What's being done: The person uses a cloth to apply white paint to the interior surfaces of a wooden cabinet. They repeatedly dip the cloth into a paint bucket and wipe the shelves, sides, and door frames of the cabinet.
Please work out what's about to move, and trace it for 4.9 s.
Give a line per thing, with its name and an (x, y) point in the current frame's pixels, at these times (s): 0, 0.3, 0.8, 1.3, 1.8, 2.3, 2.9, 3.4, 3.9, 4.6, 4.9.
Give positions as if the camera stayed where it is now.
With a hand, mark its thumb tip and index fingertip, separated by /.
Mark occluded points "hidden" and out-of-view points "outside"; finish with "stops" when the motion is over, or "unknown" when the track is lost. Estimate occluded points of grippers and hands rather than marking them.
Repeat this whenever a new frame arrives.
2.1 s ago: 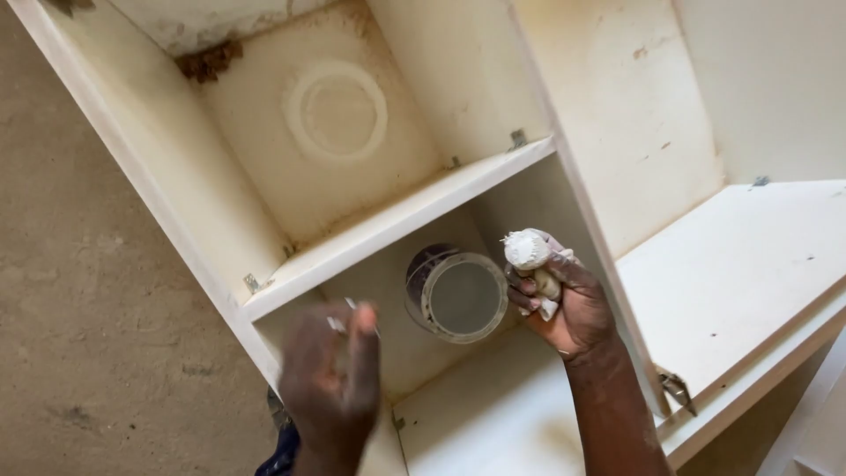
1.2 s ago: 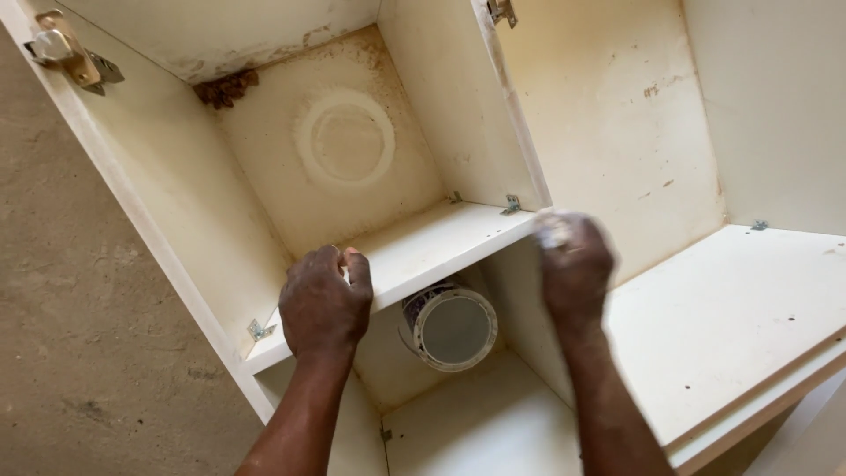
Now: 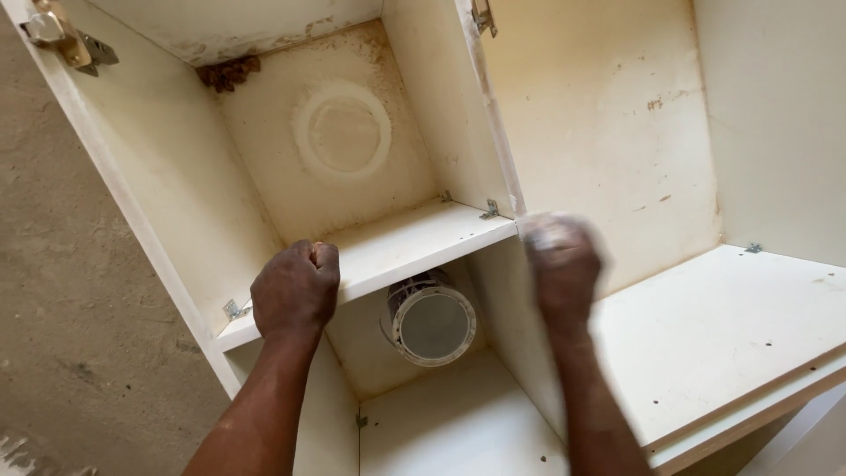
wadded white cloth: (550, 234) (538, 224) (523, 183) (532, 225) (465, 266) (428, 283) (309, 348) (247, 351) (215, 396) (435, 301) (435, 300)
left hand: (319, 249)/(317, 276) (320, 251)/(320, 274) (320, 250)/(317, 278) (320, 246)/(315, 276) (315, 249)/(319, 273) (63, 457)/(147, 432) outside outside outside (400, 389)/(398, 378) (399, 391)/(397, 381)
right hand: (530, 231)/(540, 224) (532, 226)/(533, 223) (512, 180)/(522, 187) (520, 230)/(528, 232) (456, 250)/(454, 248) (421, 285)/(410, 280) (320, 343)/(316, 342) (262, 343)/(258, 338) (205, 391)/(215, 377) (436, 307)/(435, 307) (435, 305)/(435, 307)

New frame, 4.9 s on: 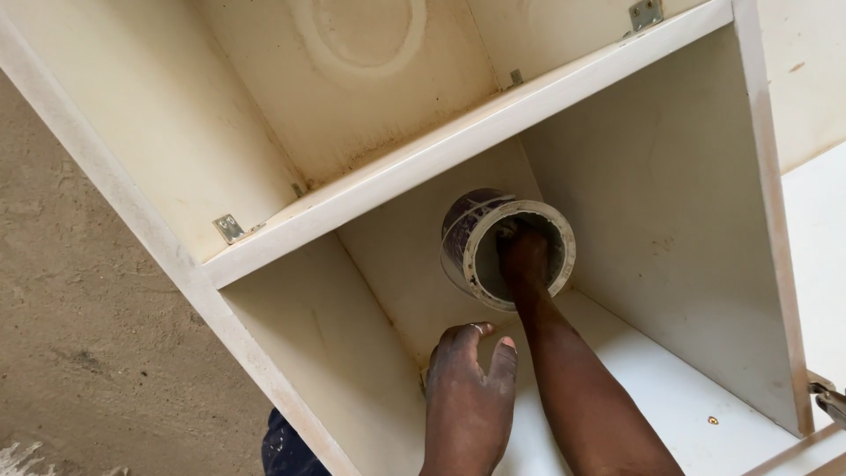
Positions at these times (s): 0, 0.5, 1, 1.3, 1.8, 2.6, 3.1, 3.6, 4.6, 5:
wadded white cloth: (506, 230) (512, 262) (496, 271) (523, 279) (378, 290) (559, 119) (396, 184) (492, 162) (666, 93) (547, 154)
left hand: (503, 342)/(492, 329) (483, 336)/(479, 328) (457, 333)/(459, 323) (432, 335)/(447, 310) (389, 293)/(417, 272) (423, 299)/(446, 281) (430, 306)/(451, 291) (434, 301)/(455, 289) (457, 338)/(486, 323) (471, 345)/(500, 340)
right hand: (507, 236)/(507, 240) (516, 255)/(507, 245) (501, 262)/(498, 263) (535, 261)/(510, 249) (356, 298)/(373, 258) (515, 101)/(551, 80) (393, 205)/(384, 192) (475, 168)/(469, 158) (672, 100)/(632, 102) (525, 154)/(511, 146)

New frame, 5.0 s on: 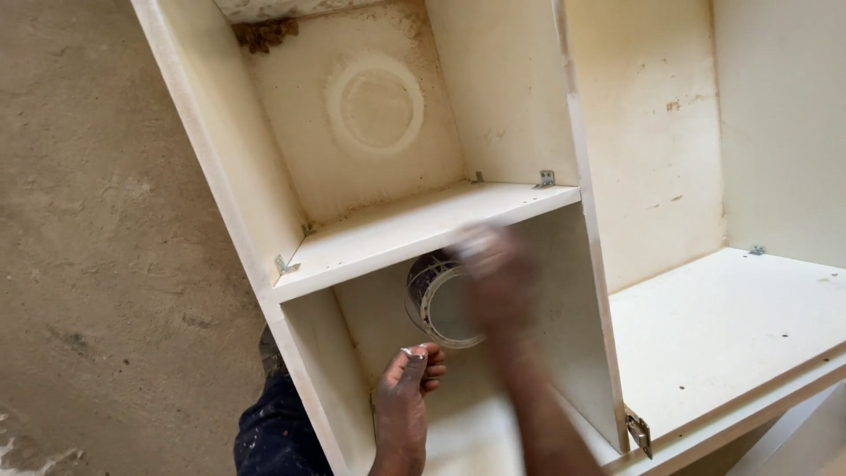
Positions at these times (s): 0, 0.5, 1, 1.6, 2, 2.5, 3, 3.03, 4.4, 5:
wadded white cloth: (476, 245) (343, 318) (259, 257) (300, 318) (314, 359) (453, 369) (456, 280) (457, 280) (442, 316) (442, 398)
left hand: (419, 349)/(437, 349) (281, 414)/(312, 402) (156, 472)/(204, 447) (182, 475)/(228, 453) outside/(230, 469) (382, 472)/(399, 449) (452, 408)/(440, 383) (452, 408)/(440, 383) (453, 435)/(454, 420) outside
right hand: (464, 243)/(459, 236) (339, 314)/(337, 295) (252, 248)/(273, 297) (276, 332)/(295, 317) (317, 365)/(323, 365) (438, 373)/(448, 368) (453, 285)/(454, 284) (453, 284)/(454, 283) (443, 310)/(437, 310) (443, 393)/(426, 381)

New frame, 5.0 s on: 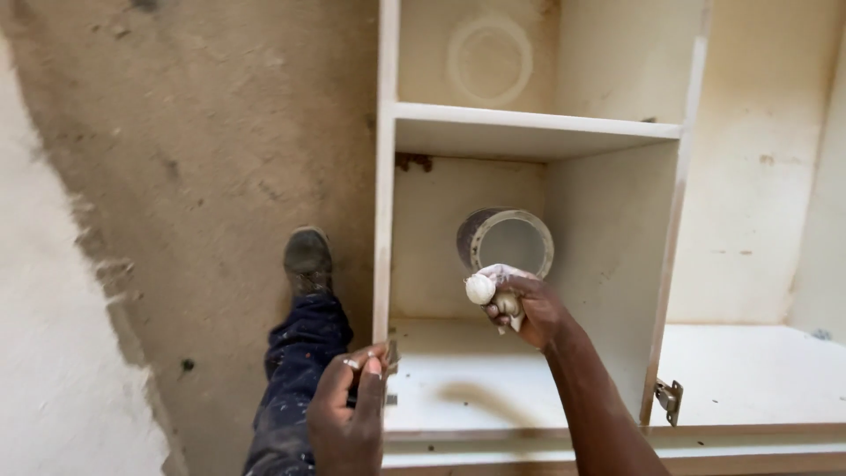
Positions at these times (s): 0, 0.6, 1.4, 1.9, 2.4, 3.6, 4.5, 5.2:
wadded white cloth: (492, 294) (408, 282) (400, 296) (407, 231) (415, 154) (410, 67) (389, 306) (516, 273)
left hand: (367, 364)/(383, 351) (334, 339)/(343, 325) (301, 332)/(321, 313) (281, 327)/(305, 315) (297, 320)/(320, 314) (300, 314)/(329, 312) (292, 325)/(322, 324) (482, 377)/(490, 360)
right hand: (497, 285)/(480, 277) (396, 290)/(412, 283) (390, 300)/(400, 306) (376, 304)/(376, 295) (412, 144)/(423, 151) (420, 67)/(431, 87) (413, 291)/(410, 300) (512, 271)/(517, 262)

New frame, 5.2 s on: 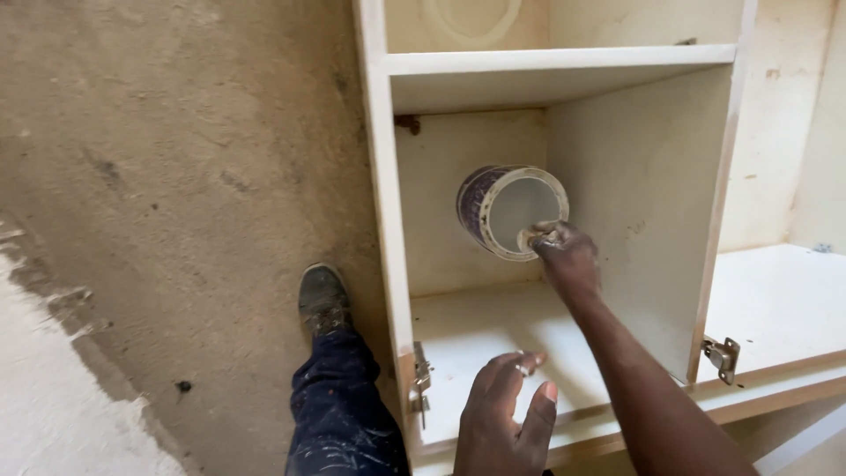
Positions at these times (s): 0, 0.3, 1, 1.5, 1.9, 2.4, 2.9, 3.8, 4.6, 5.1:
wadded white cloth: (535, 239) (519, 204) (521, 199) (509, 235) (509, 228) (537, 275) (504, 447) (425, 474) (483, 453) (607, 423)
left hand: (542, 385)/(541, 358) (547, 324)/(530, 294) (539, 312)/(516, 289) (536, 308)/(518, 290) (534, 312)/(517, 296) (537, 394)/(541, 395) outside outside outside outside
right hand: (531, 238)/(534, 226) (517, 210)/(517, 203) (506, 204)/(511, 203) (508, 228)/(500, 224) (512, 224)/(514, 228) (541, 260)/(537, 264) (515, 445)/(484, 415) (440, 468)/outside (483, 454)/(484, 448) (591, 417)/(594, 418)

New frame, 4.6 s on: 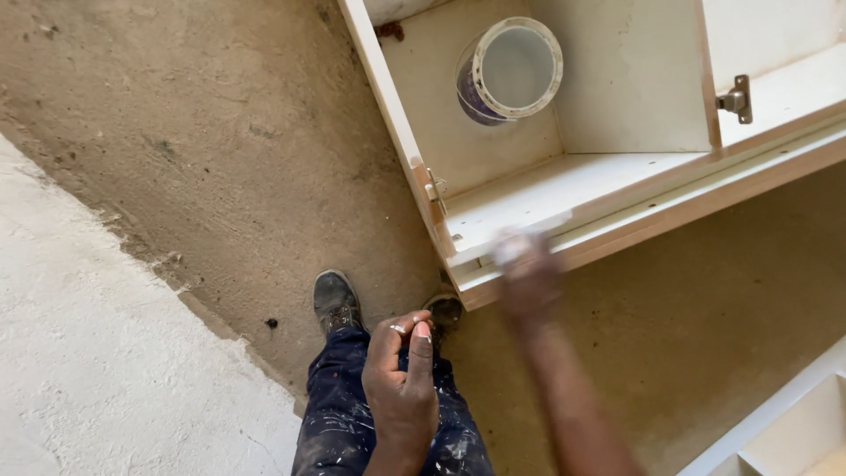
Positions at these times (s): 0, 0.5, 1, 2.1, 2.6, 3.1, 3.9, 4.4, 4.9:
wadded white cloth: (512, 247) (631, 201) (703, 173) (511, 253) (432, 275) (462, 275) (461, 278) (506, 236) (502, 252)
left hand: (422, 333)/(429, 322) (453, 324)/(459, 315) (473, 315)/(476, 309) (452, 339)/(457, 327) (410, 344)/(422, 334) (357, 345)/(373, 335) (322, 349)/(343, 339) (314, 342)/(333, 332) (315, 340)/(337, 330)
right hand: (510, 244)/(513, 246) (614, 200)/(619, 204) (686, 170)/(685, 183) (530, 258)/(508, 269) (437, 282)/(442, 276) (453, 266)/(456, 264) (448, 276)/(460, 272) (496, 239)/(509, 239) (472, 248)/(484, 256)

